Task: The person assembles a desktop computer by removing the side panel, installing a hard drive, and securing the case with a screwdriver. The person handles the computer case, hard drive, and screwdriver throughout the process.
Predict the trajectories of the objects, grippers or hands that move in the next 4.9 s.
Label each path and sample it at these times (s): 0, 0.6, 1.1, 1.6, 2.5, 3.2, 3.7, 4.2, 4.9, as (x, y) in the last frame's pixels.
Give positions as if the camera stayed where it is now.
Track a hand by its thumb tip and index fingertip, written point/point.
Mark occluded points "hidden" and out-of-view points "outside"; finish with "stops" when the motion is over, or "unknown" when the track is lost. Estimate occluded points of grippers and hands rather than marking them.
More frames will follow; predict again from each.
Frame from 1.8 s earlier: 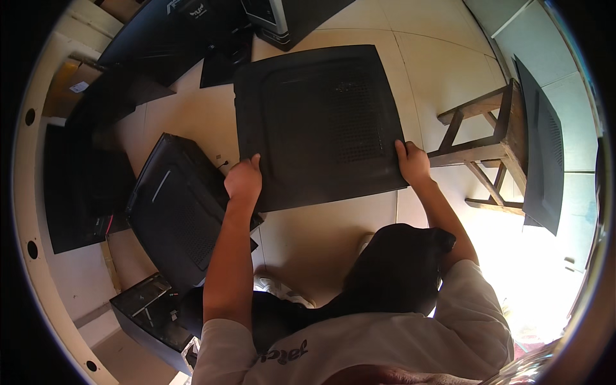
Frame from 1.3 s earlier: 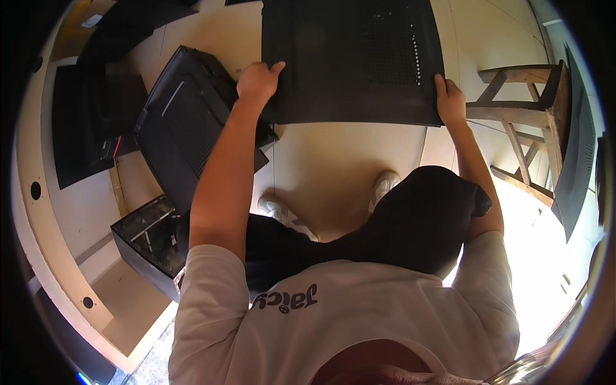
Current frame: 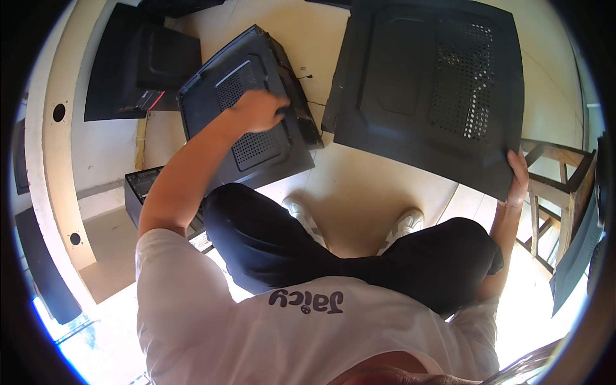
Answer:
black side panel with raised vent: (428, 87) (414, 82) (279, 95) (233, 112) (247, 120) (234, 156) (234, 156) (213, 125) (259, 107)
black side panel with long vent: (241, 117) (233, 129) (139, 156) (122, 188) (125, 212) (211, 116) (439, 79) (409, 78) (394, 58)
left hand: (280, 114)/(284, 100) (252, 100)/(260, 98) (106, 159)/(107, 162) (77, 208)/(77, 207) (66, 202)/(65, 201) unknown
right hand: (512, 153)/(505, 131) (506, 137)/(496, 116) (366, 91)/(351, 77) (286, 110)/(279, 104) (294, 107)/(313, 103) (222, 30)/(231, 31) (508, 90)/(494, 92) (434, 56)/(439, 58) (318, 76)/(330, 79)

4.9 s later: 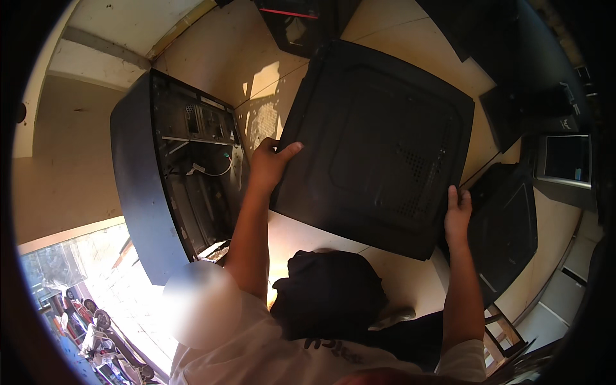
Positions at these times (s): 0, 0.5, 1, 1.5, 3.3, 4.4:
black side panel with raised vent: (375, 144) (370, 160) (369, 165) (379, 148) (368, 165) (367, 167)
left hand: (300, 145)/(280, 146) (278, 202)/(266, 186) (282, 201)/(263, 186) (296, 111)/(271, 111) (314, 95)/(292, 97) (284, 165)/(267, 156)
right hand: (453, 186)/(452, 189) (455, 177)/(455, 182) (457, 177)/(458, 181) (454, 182)/(452, 183) (453, 177)/(449, 183) (453, 174)/(456, 166)

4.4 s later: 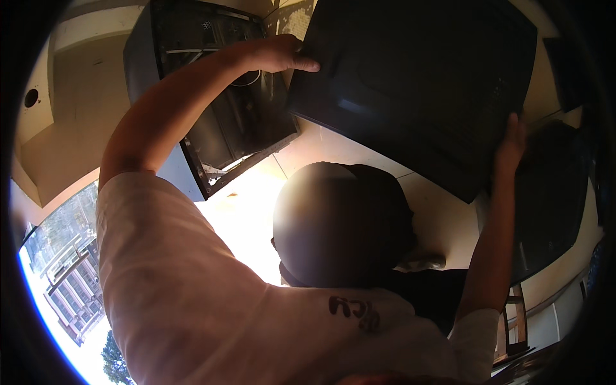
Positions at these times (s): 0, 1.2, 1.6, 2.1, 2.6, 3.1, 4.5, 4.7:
black side panel with raised vent: (419, 82) (416, 69) (408, 48) (403, 42) (497, 100) (536, 194) (526, 177) (525, 180)
left hand: (320, 69)/(302, 62) (302, 34)/(281, 50) (290, 30)/(272, 43) (285, 32)/(269, 44) (354, 9)/(339, 18) (532, 145)/(509, 120) (523, 113)/(501, 93) (524, 117)/(499, 99)
right hand: (515, 113)/(517, 107) (492, 102)/(499, 92) (475, 102)/(481, 91) (470, 91)/(479, 89) (582, 159)/(574, 143) (544, 249)/(540, 250) (525, 337)/(529, 337) (500, 359)/(503, 364)

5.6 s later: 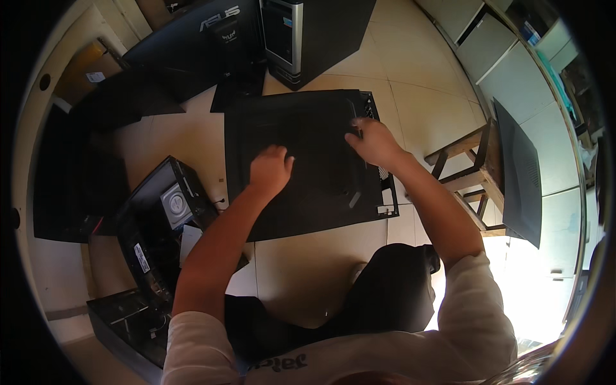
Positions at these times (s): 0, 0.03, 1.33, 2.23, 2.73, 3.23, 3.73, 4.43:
black side panel with raised vent: (298, 164) (299, 163) (297, 163) (303, 165) (302, 162) (299, 166) (300, 164) (279, 177)
open black computer case with orange cables: (383, 178) (383, 178) (383, 178) (383, 178) (383, 178) (382, 179) (372, 167) (339, 147)
black and silver computer tower: (313, 38) (313, 38) (310, 17) (367, 45) (373, 84) stops
flat black side panel: (337, 34) (337, 34) outside (367, 36) (364, 56) stops
left hand: (283, 161)/(275, 155) (291, 158)/(283, 152) (304, 171)/(299, 160) (296, 173)/(295, 162) (296, 171)/(295, 161) (296, 172)/(296, 162) (252, 159)/(232, 160) (201, 179)/(202, 187)
right hand: (350, 137)/(356, 124) (342, 128)/(349, 115) (309, 22)/(319, 2) (325, 68)/(327, 68) (368, 100)/(369, 99) (365, 133)/(379, 122) (378, 169)/(385, 164) (346, 179)/(352, 174)

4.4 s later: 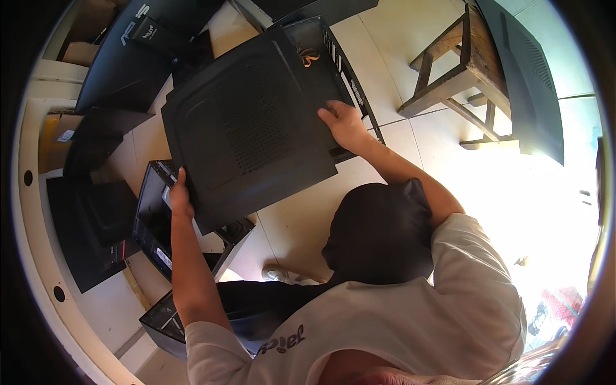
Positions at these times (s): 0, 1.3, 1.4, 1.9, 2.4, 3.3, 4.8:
black side panel with raised vent: (250, 135) (289, 111) (287, 114) (283, 109) (283, 107) (163, 350) hidden
open black computer case with orange cables: (332, 77) (332, 77) (332, 77) (332, 77) (332, 77) (332, 77) (227, 131)
black and silver computer tower: (308, 10) (308, 10) (308, 10) (308, 10) (308, 10) (308, 10) outside
left hand: (183, 166)/(190, 172) (231, 148)/(226, 165) (231, 148)/(225, 166) (240, 145)/(232, 156) (230, 142)/(222, 157) outside/(215, 384) (232, 175)/(226, 177)
right hand: (318, 114)/(326, 105) (368, 113)/(381, 116) (367, 115)/(378, 116) (366, 108)/(382, 94) (373, 99)/(358, 93) (175, 357)/(178, 353) (281, 45)/(277, 23)

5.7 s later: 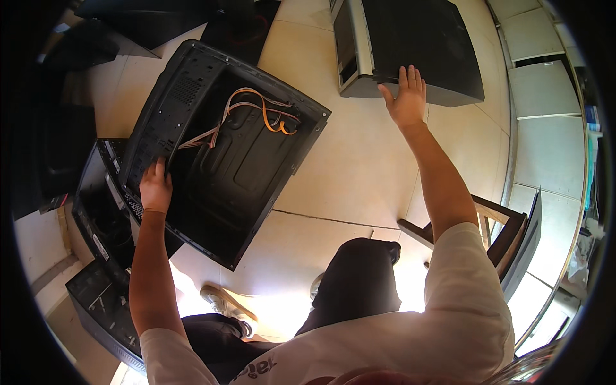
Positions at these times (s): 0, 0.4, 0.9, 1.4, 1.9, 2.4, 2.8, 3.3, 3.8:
open black computer case with orange cables: (221, 154) (213, 150) (206, 144) (220, 194) stops
black and silver computer tower: (409, 50) (403, 74) (384, 131) (384, 125) (370, 140) (390, 177) stops
flat black side panel: (422, 46) (413, 70) (390, 129) (392, 123) (379, 135) (439, 202) (219, 123) (236, 130) (244, 139)
silver metal drive: (156, 241) (156, 241) (156, 241) (156, 241) (156, 241) (156, 241) (156, 241) (158, 201) (174, 191)
left hand: (166, 174)/(161, 155) (156, 166)/(153, 148) (148, 149)/(146, 135) (173, 247)/(171, 241) (232, 272)/(228, 267) (221, 265)/(215, 258) (132, 268)/(141, 262) (145, 220)/(140, 223) (155, 199)/(159, 199)
right hand: (381, 85)/(404, 65) (368, 136)/(389, 115) (367, 213)/(372, 197) (452, 154)/(458, 166) (439, 187)/(436, 189) (541, 243)/(530, 230) (316, 187)/(298, 164) (296, 190)/(296, 185) (329, 203)/(331, 206)

